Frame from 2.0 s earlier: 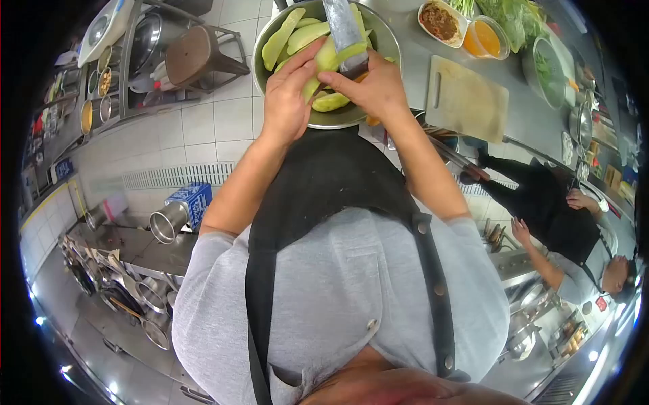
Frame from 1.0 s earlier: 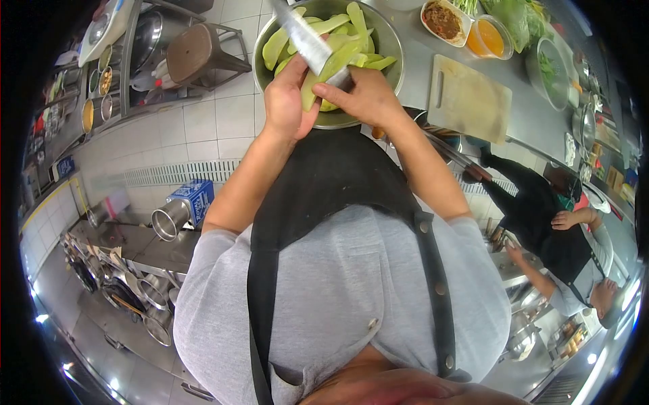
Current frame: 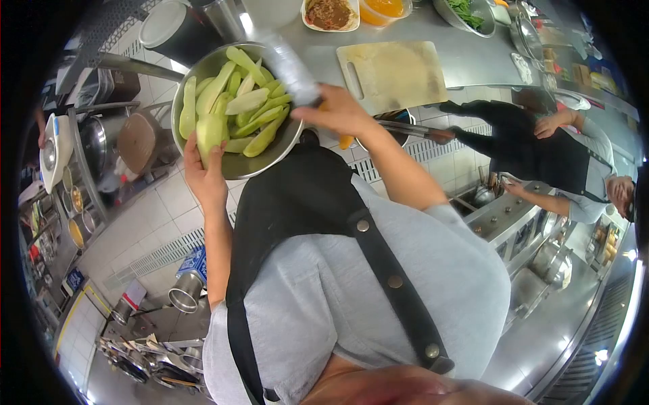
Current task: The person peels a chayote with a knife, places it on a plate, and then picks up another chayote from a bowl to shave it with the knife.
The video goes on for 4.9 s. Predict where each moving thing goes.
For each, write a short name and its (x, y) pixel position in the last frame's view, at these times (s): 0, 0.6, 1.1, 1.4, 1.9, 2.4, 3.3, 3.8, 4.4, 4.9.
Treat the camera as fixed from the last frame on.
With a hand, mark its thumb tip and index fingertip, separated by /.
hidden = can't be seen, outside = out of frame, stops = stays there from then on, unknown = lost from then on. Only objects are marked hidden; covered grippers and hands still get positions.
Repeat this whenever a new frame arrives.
orange-handled knife: (304, 89) (418, 105) (435, 107) (375, 105) (239, 106) hidden hidden hidden hidden hidden
pale green chayote piece: (211, 138) (349, 91) (379, 66) (252, 97) (174, 203) (140, 286) (111, 308) (79, 289) (65, 283) (64, 277)
left hand: (215, 146)/(198, 131) (353, 102)/(351, 76) (377, 75)/(370, 55) (260, 108)/(243, 84) (173, 221)/(161, 212) (140, 301)/(134, 295) (111, 308)/(110, 307) (78, 294)/(77, 294) (64, 290)/(62, 287) (63, 289)/(60, 284)
right hand: (298, 111)/(311, 100) (406, 101)/(411, 102) (422, 104)/(425, 104) (365, 107)/(369, 99) (255, 111)/(247, 89) (121, 212)/(112, 197) (50, 302)/(47, 300) unknown

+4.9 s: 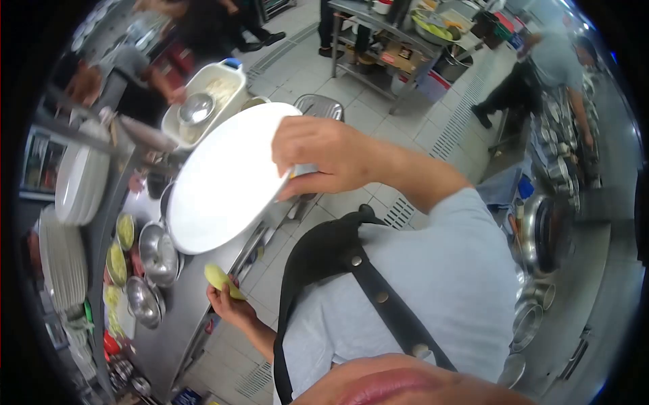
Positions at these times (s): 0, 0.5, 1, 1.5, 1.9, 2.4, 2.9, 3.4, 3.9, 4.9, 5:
orange-handled knife: hidden hidden (441, 23) (441, 23) (441, 23) (441, 23) (441, 23) (441, 23) (439, 23) (447, 7) (445, 7)
pale green chayote piece: (220, 279) (429, 112) (467, 57) (488, 46) (490, 38) (460, 20) (438, 19) stops
pale green chayote piece: hidden hidden hidden hidden (441, 31) (441, 31) (441, 31) (441, 31) (439, 29) (449, 13) (450, 13)
round white plate: (233, 177) (469, 109) (472, 65) (493, 53) (494, 43) (465, 24) (444, 21) stops
left hand: (223, 284)/(214, 279) (435, 113)/(429, 102) (442, 58)/(441, 57) (477, 43)/(476, 43) (455, 40)/(452, 35) (455, 38)/(452, 33) (457, 38)/(456, 36) (458, 38)/(455, 36) (446, 32)/(438, 26) (453, 14)/(446, 11) (453, 13)/(447, 11)
right hand: (289, 198)/(289, 172) (474, 147)/(482, 143) (480, 93)/(484, 84) (505, 78)/(501, 78) (505, 60)/(502, 59) (476, 34)/(472, 33) (462, 22)/(461, 20) (455, 20)/(453, 15) (448, 22)/(440, 17) (453, 9)/(446, 8) (451, 10)/(444, 9)

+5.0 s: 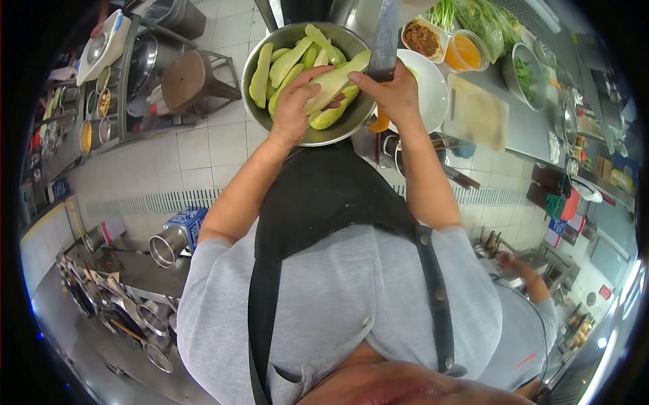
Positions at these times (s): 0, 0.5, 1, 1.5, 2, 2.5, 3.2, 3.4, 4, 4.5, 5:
orange-handled knife: (382, 63) (361, 75) (350, 78) (335, 81) (320, 91) (305, 96) (365, 83) (374, 83) (373, 90) (362, 83) (356, 81)
pale green chayote piece: (336, 81) (329, 85) (320, 85) (320, 87) (313, 94) (305, 90) (307, 92) (326, 102) (333, 111) (328, 107) (327, 101)
left hand: (315, 86)/(332, 69) (327, 88)/(335, 67) (321, 84)/(325, 64) (285, 72)/(321, 68) (292, 69)/(327, 59) (285, 82)/(306, 65) (311, 114)/(297, 85) (322, 121)/(317, 94) (327, 131)/(325, 104) (325, 127)/(321, 100) (330, 121)/(321, 94)
right hand: (351, 76)/(372, 63) (337, 93)/(347, 86) (320, 102)/(336, 81) (312, 108)/(325, 87) (306, 123)/(317, 93) (290, 122)/(311, 102) (348, 100)/(356, 87) (360, 99)/(364, 78) (356, 119)/(359, 93) (348, 108)/(358, 87) (339, 102)/(360, 82)

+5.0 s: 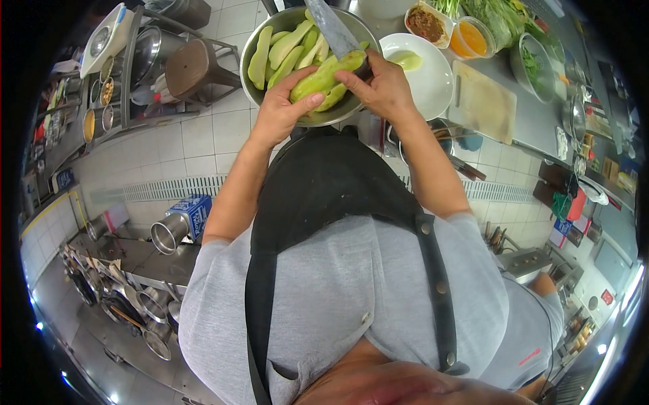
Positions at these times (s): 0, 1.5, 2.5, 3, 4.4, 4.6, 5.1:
orange-handled knife: (354, 60) (322, 74) (307, 83) (304, 81) (357, 56) (353, 59) (351, 58)
pale green chayote piece: (323, 78) (313, 80) (305, 67) (294, 79) (313, 67) stops
left hand: (325, 96)/(318, 72) (296, 72)/(310, 60) (284, 52)/(307, 40) (276, 69)/(281, 58) (282, 67)/(288, 59) (289, 67)/(296, 59) (289, 68)/(293, 67)
right hand: (336, 79)/(358, 60) (313, 93)/(337, 84) (299, 105)/(319, 86) (303, 95)/(319, 94) (328, 73)/(339, 46) (330, 71)/(339, 58) (321, 71)/(337, 54)

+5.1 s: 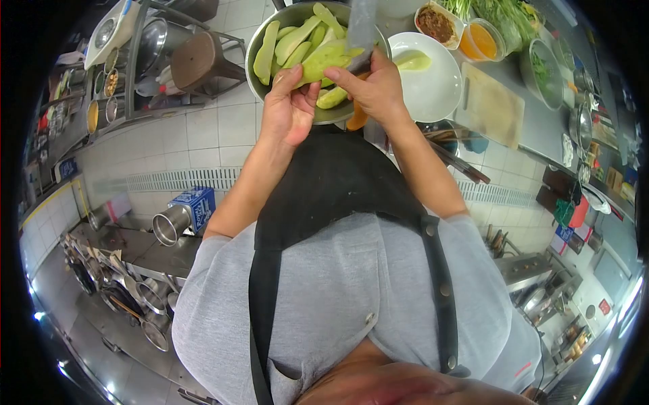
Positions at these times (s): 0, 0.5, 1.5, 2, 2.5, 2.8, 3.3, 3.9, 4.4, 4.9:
orange-handled knife: (359, 57) (351, 56) (328, 67) (316, 73) (300, 88) (300, 90) (339, 48) (334, 60) (321, 67) (307, 85)
pale green chayote piece: (321, 64) (311, 78) (306, 79) (310, 73) (308, 68) (290, 69) (305, 77) (308, 80) (306, 84) (304, 76)
left hand: (296, 65)/(299, 64) (274, 71)/(300, 61) (294, 72)/(308, 56) (298, 71)/(313, 58) (295, 67)/(310, 51) (277, 65)/(284, 48) (295, 74)/(305, 58) (303, 68)/(314, 57) (298, 69)/(310, 61) (288, 65)/(309, 50)
right hand: (327, 70)/(345, 52) (334, 72)/(340, 68) (304, 96)/(328, 75) (305, 95)/(322, 87) (296, 111)/(304, 93) (301, 93)/(315, 105) (316, 72)/(334, 49) (314, 79)/(334, 67) (311, 84)/(327, 80) (299, 101)/(314, 95)

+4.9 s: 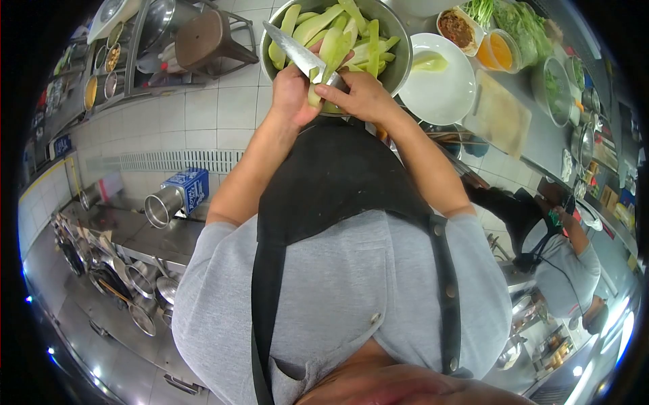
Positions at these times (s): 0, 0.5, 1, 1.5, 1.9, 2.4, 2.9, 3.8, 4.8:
orange-handled knife: (327, 75) (335, 67) (324, 74) (354, 56) (374, 55) (475, 96) (466, 119) (397, 42) (395, 52)
pale green chayote piece: (324, 65) (301, 64) (300, 59) (266, 66) (290, 58) (448, 83) (451, 79) stops
pale green chayote piece: (284, 33) (284, 33) (284, 33) (284, 33) (284, 33) (284, 33) (350, 21) (374, 45) (429, 72)
left hand: (310, 52)/(333, 39) (285, 45)/(293, 34) (289, 42)/(294, 31) (258, 52)/(254, 40) (294, 45)/(283, 30) (447, 93)/(450, 76) (324, 36)/(308, 17) (334, 45)/(343, 32) (345, 34)/(381, 38)
right hand: (317, 91)/(331, 86) (321, 88)/(331, 76) (313, 95)/(329, 76) (342, 63)/(369, 67) (363, 63)/(385, 69) (463, 97)/(467, 97) (457, 126)/(462, 122) (374, 56)/(398, 42) (371, 69)/(382, 63)

